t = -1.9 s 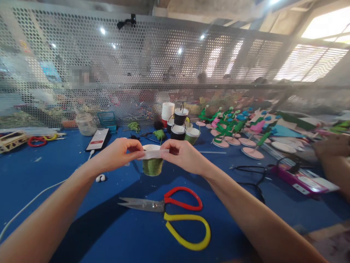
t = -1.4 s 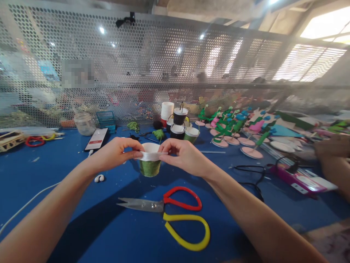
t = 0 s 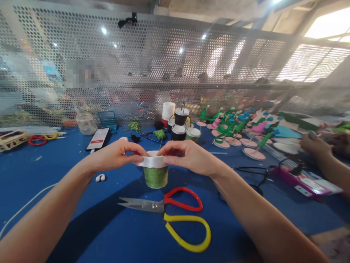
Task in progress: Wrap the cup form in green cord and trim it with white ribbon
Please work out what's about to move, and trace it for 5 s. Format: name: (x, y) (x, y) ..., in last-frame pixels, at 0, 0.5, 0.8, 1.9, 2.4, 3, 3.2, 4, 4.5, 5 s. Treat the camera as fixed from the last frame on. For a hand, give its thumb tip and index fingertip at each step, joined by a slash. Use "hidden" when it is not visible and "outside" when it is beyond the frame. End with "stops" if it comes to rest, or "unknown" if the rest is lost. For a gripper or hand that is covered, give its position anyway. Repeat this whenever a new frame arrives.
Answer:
green cord-wrapped paper cup: (156, 172) (155, 177) (153, 165) (164, 150) (165, 159) (169, 161) (170, 161) (171, 162) (161, 155) (162, 153)
white ribbon strip: (154, 162) (154, 164) (152, 160) (158, 149) (162, 156) (167, 159) (168, 159) (169, 159) (158, 152) (158, 148)
left hand: (144, 160)/(147, 162) (143, 162)/(139, 165) (142, 156)/(138, 158) (152, 152)/(145, 144) (151, 158)/(145, 148) (151, 159)/(149, 157) (152, 158)/(149, 157) (155, 161)/(155, 162) (152, 156)/(149, 157) (154, 153)/(147, 146)
right hand: (163, 160)/(158, 157) (166, 158)/(161, 152) (164, 152)/(167, 146) (162, 150)/(165, 137) (174, 152)/(159, 148) (178, 148)/(157, 151) (177, 145)/(155, 150) (172, 143)/(153, 153) (152, 159)/(155, 143) (158, 152)/(157, 143)

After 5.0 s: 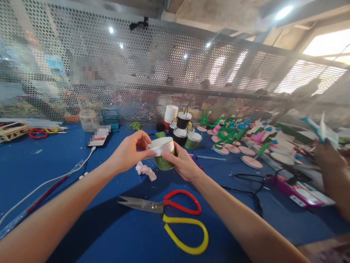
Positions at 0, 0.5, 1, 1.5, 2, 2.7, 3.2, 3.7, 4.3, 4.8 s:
green cord-wrapped paper cup: (164, 154) (164, 154) (164, 159) (160, 168) (159, 150) (152, 146) stops
scissors with red and yellow handles: (164, 210) (164, 210) (164, 210) (164, 210) (164, 210) (164, 210) (164, 210) (164, 210) (169, 202) (167, 176)
white ribbon strip: (161, 149) (160, 149) (158, 154) (153, 160) (119, 136) (136, 155) (144, 164) (148, 161) (126, 153) (127, 153)
left hand: (158, 153)/(150, 146) (157, 153)/(152, 154) (153, 158)/(158, 153) (154, 163)/(156, 163) (116, 113)/(108, 117) (151, 145)/(144, 142) (160, 156)/(150, 161) (157, 158)/(149, 165) (137, 141)/(132, 146) (136, 140)/(133, 146)
right hand: (161, 152)/(160, 144) (160, 151)/(160, 143) (158, 155)/(157, 151) (152, 162)/(151, 159) (157, 146)/(154, 145) (151, 138)/(150, 143) (153, 150)/(158, 153) (163, 168)/(160, 161) (173, 220)/(163, 187) (189, 178)/(162, 180)

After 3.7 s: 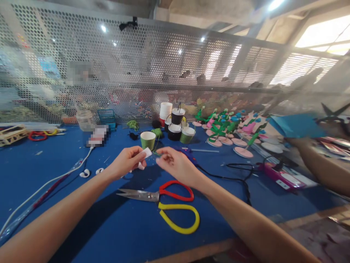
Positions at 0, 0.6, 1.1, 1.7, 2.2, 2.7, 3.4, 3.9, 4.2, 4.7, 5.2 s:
scissors with red and yellow handles: (159, 199) (164, 192) (159, 167) (164, 169) (162, 168) (161, 168) (163, 185) (156, 198) stops
white ribbon strip: (143, 156) (123, 151) (123, 151) (126, 152) (135, 152) (136, 153) (114, 135) (128, 144) (140, 153) (145, 154) (162, 133)
left hand: (151, 153)/(144, 160) (133, 139)/(128, 143) (132, 138)/(129, 143) (136, 140)/(132, 145) (143, 149)/(137, 156) (143, 150)/(139, 155) (122, 133)/(118, 133) (137, 144)/(134, 143) (145, 158)/(141, 156) (144, 160)/(142, 157) (129, 169)/(130, 150)
right hand: (157, 162)/(155, 156) (168, 208)/(159, 180) (178, 168)/(157, 173) (170, 160)/(159, 173) (169, 160)/(157, 172) (166, 160)/(158, 175) (167, 196)/(160, 187) (139, 159)/(140, 144) (143, 154)/(141, 158) (149, 150)/(150, 155) (163, 133)/(163, 134)

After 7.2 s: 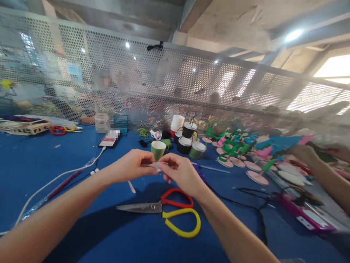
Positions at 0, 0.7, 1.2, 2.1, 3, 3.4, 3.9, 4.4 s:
scissors with red and yellow handles: (161, 209) (161, 209) (161, 209) (184, 179) (169, 169) (163, 181) stops
white ribbon strip: (152, 167) (146, 162) (150, 157) (136, 143) (139, 142) (131, 136) (133, 137) (136, 142)
left hand: (158, 172)/(151, 172) (159, 183)/(149, 189) (158, 160)/(153, 160) (145, 145)/(144, 145) (148, 145)/(143, 149) (137, 136)/(135, 139) (139, 139)/(137, 141) (145, 148)/(143, 145)
right hand: (156, 164)/(159, 165) (163, 158)/(160, 161) (155, 165)/(157, 168) (169, 185)/(166, 171) (168, 169)/(160, 166) (170, 173)/(156, 186) (167, 173)/(158, 185) (166, 172)/(156, 183)

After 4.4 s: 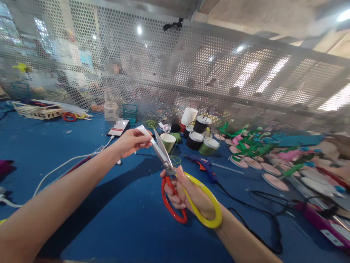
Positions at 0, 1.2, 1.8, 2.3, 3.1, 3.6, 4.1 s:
scissors with red and yellow handles: (172, 172) (171, 172) (182, 161) (179, 163) (169, 174) stops
white ribbon strip: (144, 131) (136, 127) (159, 151) (147, 132) (141, 127) (145, 131) (146, 131)
left hand: (153, 138)/(151, 135) (144, 123)/(140, 128) (178, 164)/(168, 169) (157, 136)/(152, 140) (148, 127)/(143, 131) (155, 136)/(148, 138) (155, 137)/(149, 138)
right hand: (175, 165)/(163, 174) (169, 172)/(163, 178) (168, 167)/(172, 158) (179, 159)/(168, 165) (171, 169)/(160, 178) (169, 167)/(161, 177) (170, 166)/(162, 180)

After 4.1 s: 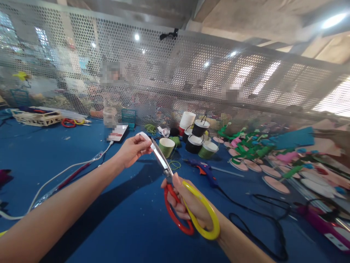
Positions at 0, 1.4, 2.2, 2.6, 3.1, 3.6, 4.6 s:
left hand: (155, 143)/(148, 144) (156, 146)/(150, 145) (156, 149)/(150, 148) (157, 149)/(152, 149) (156, 146)/(150, 145) (156, 141)/(150, 144) (155, 146)/(150, 149)
right hand: (170, 172)/(163, 186) (170, 174)/(165, 188) (171, 175)/(166, 185) (171, 173)/(169, 186) (172, 174)/(167, 186) (171, 173)/(166, 186) (172, 175)/(170, 189)

